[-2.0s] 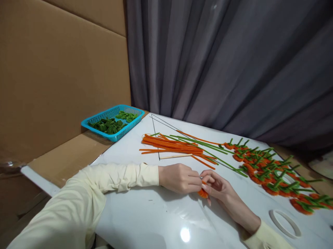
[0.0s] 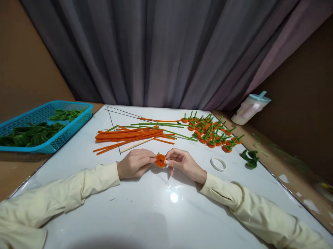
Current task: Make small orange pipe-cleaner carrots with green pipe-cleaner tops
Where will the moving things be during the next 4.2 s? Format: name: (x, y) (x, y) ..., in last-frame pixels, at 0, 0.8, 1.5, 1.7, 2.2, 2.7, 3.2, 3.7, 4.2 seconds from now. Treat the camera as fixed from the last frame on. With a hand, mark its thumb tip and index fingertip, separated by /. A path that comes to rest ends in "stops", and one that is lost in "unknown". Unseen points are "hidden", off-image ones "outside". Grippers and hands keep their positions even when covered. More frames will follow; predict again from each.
orange pipe-cleaner carrot with green stem: (161, 161) (160, 164) (160, 166) (161, 166) (161, 166) (161, 166) (161, 168) stops
left hand: (152, 164)/(157, 164) (164, 157)/(161, 159) (166, 159)/(161, 162) (166, 159)/(161, 162) (166, 159)/(161, 161) (165, 159)/(161, 161) (166, 161)/(162, 163) stops
right hand: (166, 162)/(167, 160) (167, 162)/(165, 160) (165, 165)/(166, 165) (165, 163)/(166, 162) (164, 162)/(166, 161) (166, 163)/(164, 164) (165, 165)/(162, 169) (166, 166)/(164, 167) (166, 166)/(165, 166)

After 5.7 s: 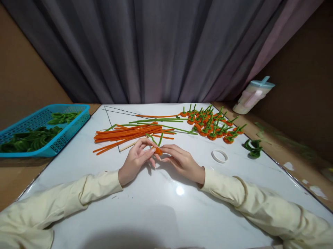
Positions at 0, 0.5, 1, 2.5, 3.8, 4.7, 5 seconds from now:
orange pipe-cleaner carrot with green stem: (159, 151) (162, 148) (161, 150) (162, 156) (158, 157) (159, 161) (158, 166)
left hand: (157, 149)/(153, 146) (159, 152)/(161, 145) (157, 152)/(159, 151) (158, 154)/(161, 153) (155, 160)/(164, 147) (159, 169)/(163, 153) (160, 173)/(163, 161)
right hand: (166, 159)/(159, 152) (168, 154)/(164, 151) (167, 153)/(163, 149) (166, 158)/(166, 149) (167, 162)/(164, 155) (167, 163)/(161, 162) (165, 165)/(160, 168)

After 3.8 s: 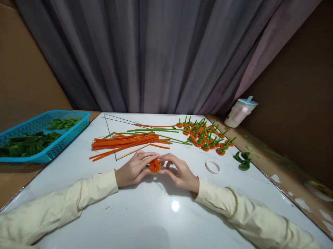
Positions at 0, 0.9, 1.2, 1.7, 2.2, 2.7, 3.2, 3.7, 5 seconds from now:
orange pipe-cleaner carrot with green stem: (155, 166) (155, 170) (154, 174) (153, 177) (153, 176) (153, 176) (154, 175) (151, 161) (157, 172)
left hand: (151, 169)/(160, 156) (155, 178)/(159, 162) (155, 182)/(159, 170) (156, 183)/(159, 179) (154, 181)/(159, 179) (154, 181)/(160, 175) (155, 184)/(160, 173) (154, 153)/(156, 166) (160, 175)/(163, 172)
right hand: (163, 171)/(160, 164) (162, 172)/(157, 171) (160, 174)/(155, 176) (156, 180)/(155, 181) (160, 177)/(154, 181) (160, 173)/(156, 173) (157, 177)/(157, 170) (159, 172)/(159, 165) (160, 169)/(160, 174)

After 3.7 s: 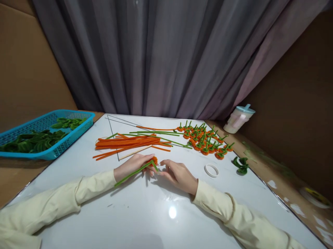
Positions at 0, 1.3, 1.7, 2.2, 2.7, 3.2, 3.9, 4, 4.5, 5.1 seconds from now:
orange pipe-cleaner carrot with green stem: (153, 162) (158, 173) (159, 177) (154, 163) (155, 172) (156, 166) (155, 165) (155, 167) (149, 173) (148, 173)
wooden stick: (135, 153) (135, 153) (135, 153) (135, 153) (135, 153) (135, 153) (135, 153) (135, 153) (135, 153) (129, 134)
left hand: (157, 154)/(158, 167) (161, 175)/(164, 173) (161, 179)/(162, 176) (157, 164)/(153, 160) (159, 168)/(157, 173) (157, 166)/(159, 164) (156, 165)/(160, 164) (156, 166)/(160, 166) (152, 171)/(154, 173) (147, 174)/(154, 173)
right hand: (161, 173)/(160, 166) (161, 170)/(161, 175) (162, 169)/(164, 174) (157, 173)/(164, 179) (162, 178)/(171, 180) (162, 175)/(169, 180) (161, 170)/(171, 182) (161, 170)/(176, 181) (143, 143)/(150, 146) (137, 139)/(134, 142)

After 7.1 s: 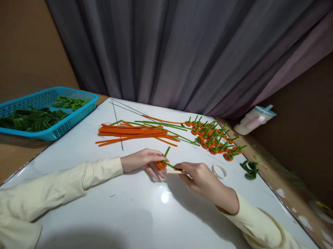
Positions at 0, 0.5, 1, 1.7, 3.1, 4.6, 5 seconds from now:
orange pipe-cleaner carrot with green stem: (162, 164) (162, 166) (162, 164) (165, 162) (163, 161) (163, 158) (164, 155)
wooden stick: (190, 174) (189, 171) (188, 178) (193, 164) (185, 190) (183, 173) (184, 170)
left hand: (166, 159)/(169, 163) (169, 174)/(171, 171) (169, 172)/(172, 165) (168, 162)/(168, 160) (166, 166)/(165, 161) (167, 152)/(168, 156) (167, 155)/(168, 152)
right hand: (182, 172)/(174, 173) (183, 168)/(177, 172) (181, 179)/(175, 183) (184, 164)/(181, 163) (169, 167)/(160, 160) (179, 168)/(163, 165) (175, 162)/(164, 160)

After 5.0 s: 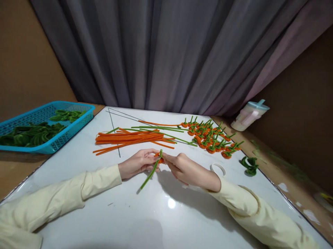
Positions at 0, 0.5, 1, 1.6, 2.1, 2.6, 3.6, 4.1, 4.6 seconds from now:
orange pipe-cleaner carrot with green stem: (159, 158) (160, 154) (159, 153) (158, 151) (158, 151) (157, 153) (160, 166) (162, 163) (163, 159)
wooden stick: (180, 172) (180, 172) (181, 174) (179, 174) (169, 190) (176, 167) (164, 194) stops
left hand: (161, 159)/(164, 155) (161, 156)/(164, 157) (162, 156)/(165, 153) (159, 153)/(158, 160) (158, 153)/(159, 155) (157, 152)/(159, 159) (160, 163)/(159, 171) (158, 162)/(157, 168) (161, 158)/(158, 164)
right hand: (170, 164)/(159, 163) (170, 161)/(170, 167) (164, 158)/(161, 167) (163, 156)/(158, 156) (157, 161)/(152, 162) (170, 160)/(168, 159) (166, 161)/(164, 168) (167, 159)/(166, 166) (167, 159)/(165, 165)

